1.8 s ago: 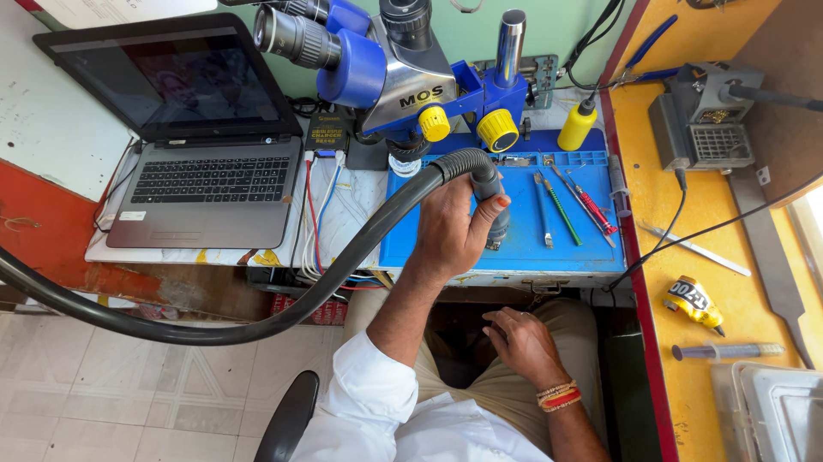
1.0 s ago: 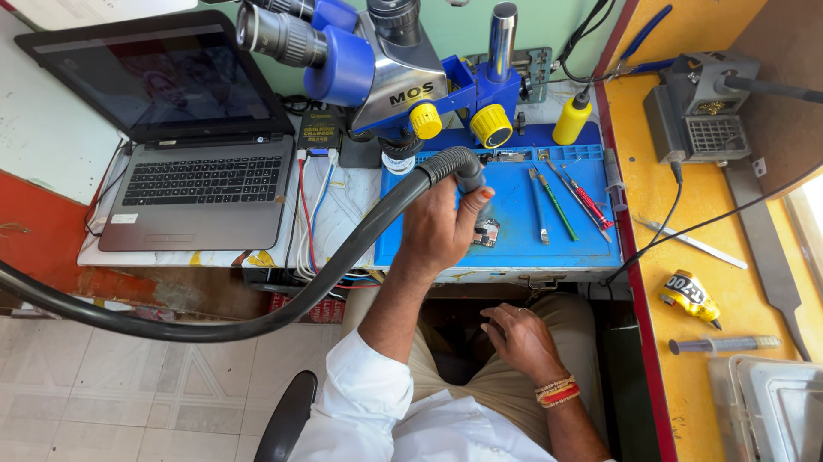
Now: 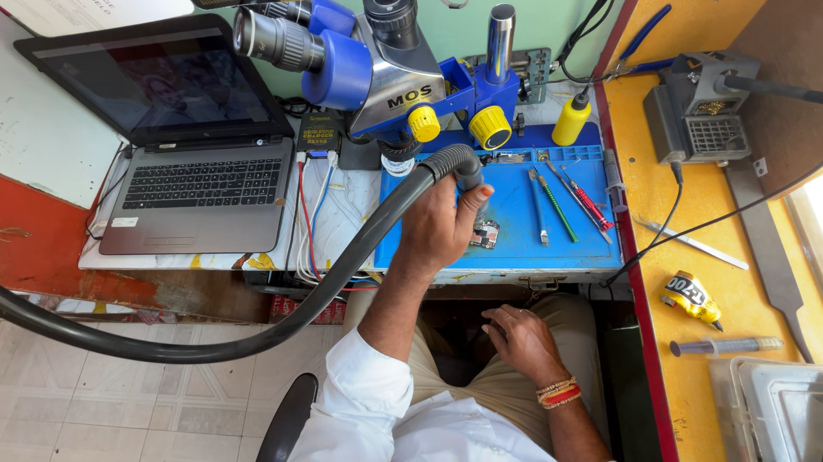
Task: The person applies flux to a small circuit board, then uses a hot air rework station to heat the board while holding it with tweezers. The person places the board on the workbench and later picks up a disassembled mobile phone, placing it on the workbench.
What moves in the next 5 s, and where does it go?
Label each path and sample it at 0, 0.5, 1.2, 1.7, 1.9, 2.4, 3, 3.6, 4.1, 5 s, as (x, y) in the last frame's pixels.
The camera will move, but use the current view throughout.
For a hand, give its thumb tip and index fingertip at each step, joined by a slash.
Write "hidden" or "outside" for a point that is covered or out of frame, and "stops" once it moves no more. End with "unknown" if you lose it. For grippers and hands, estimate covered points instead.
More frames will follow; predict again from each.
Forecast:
hot air gun with black hose: (469, 181) (428, 196) (155, 96) (197, 46) (210, 52) (242, 50) (269, 84) (266, 81) stops
left hand: (491, 190)/(473, 177) (463, 204)/(453, 190) (281, 85)/(271, 69) (320, 60)/(303, 43) (324, 66)/(309, 51) (338, 60)/(324, 46) (342, 108)/(328, 89) (354, 257)/(349, 245) (404, 337)/(397, 333) (419, 344)/(420, 334)
right hand: (486, 327)/(486, 313) (484, 328)/(484, 314) (457, 335)/(458, 321) (442, 324)/(445, 306) (444, 322)/(447, 305) (446, 321)/(448, 306) (468, 334)/(467, 324) (462, 331)/(484, 347) (495, 281)/(506, 253) (461, 274)/(476, 266)

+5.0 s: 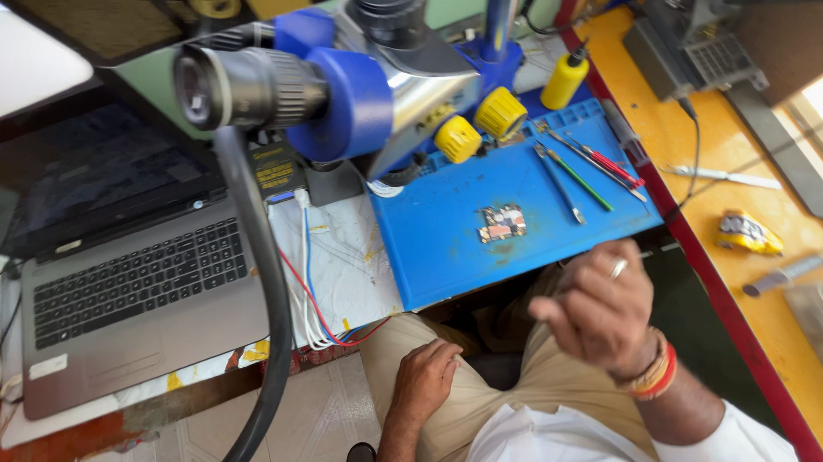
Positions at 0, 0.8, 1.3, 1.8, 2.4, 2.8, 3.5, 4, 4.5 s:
disassembled black phone frame: outside outside outside outside outside outside outside (666, 443) (446, 277)
white phone battery with yellow edges: outside outside outside outside outside outside outside (672, 452) (451, 283)
left hand: (462, 363)/(458, 352) (500, 388)/(501, 377) unknown
right hand: (526, 291)/(546, 279) outside outside outside outside outside outside outside (470, 311)/(466, 307)

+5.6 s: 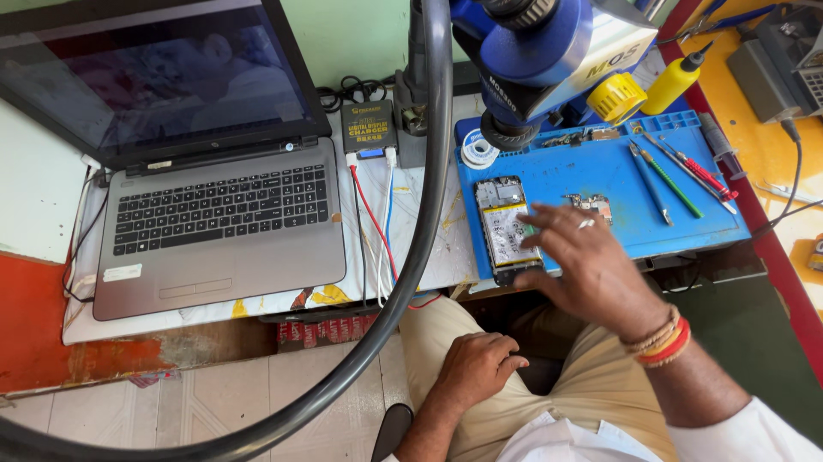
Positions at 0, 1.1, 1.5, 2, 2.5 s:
white phone battery with yellow edges: (509, 235) (554, 211) (639, 174) stops
left hand: (527, 361)/(511, 354) (532, 358)/(517, 348) (534, 358)/(519, 347) (514, 305)/(512, 302) (473, 297)/(488, 271)
right hand: (518, 285)/(524, 246) (561, 244)/(550, 168) (639, 207)/(621, 137) (511, 289)/(556, 225) (494, 282)/(555, 204)

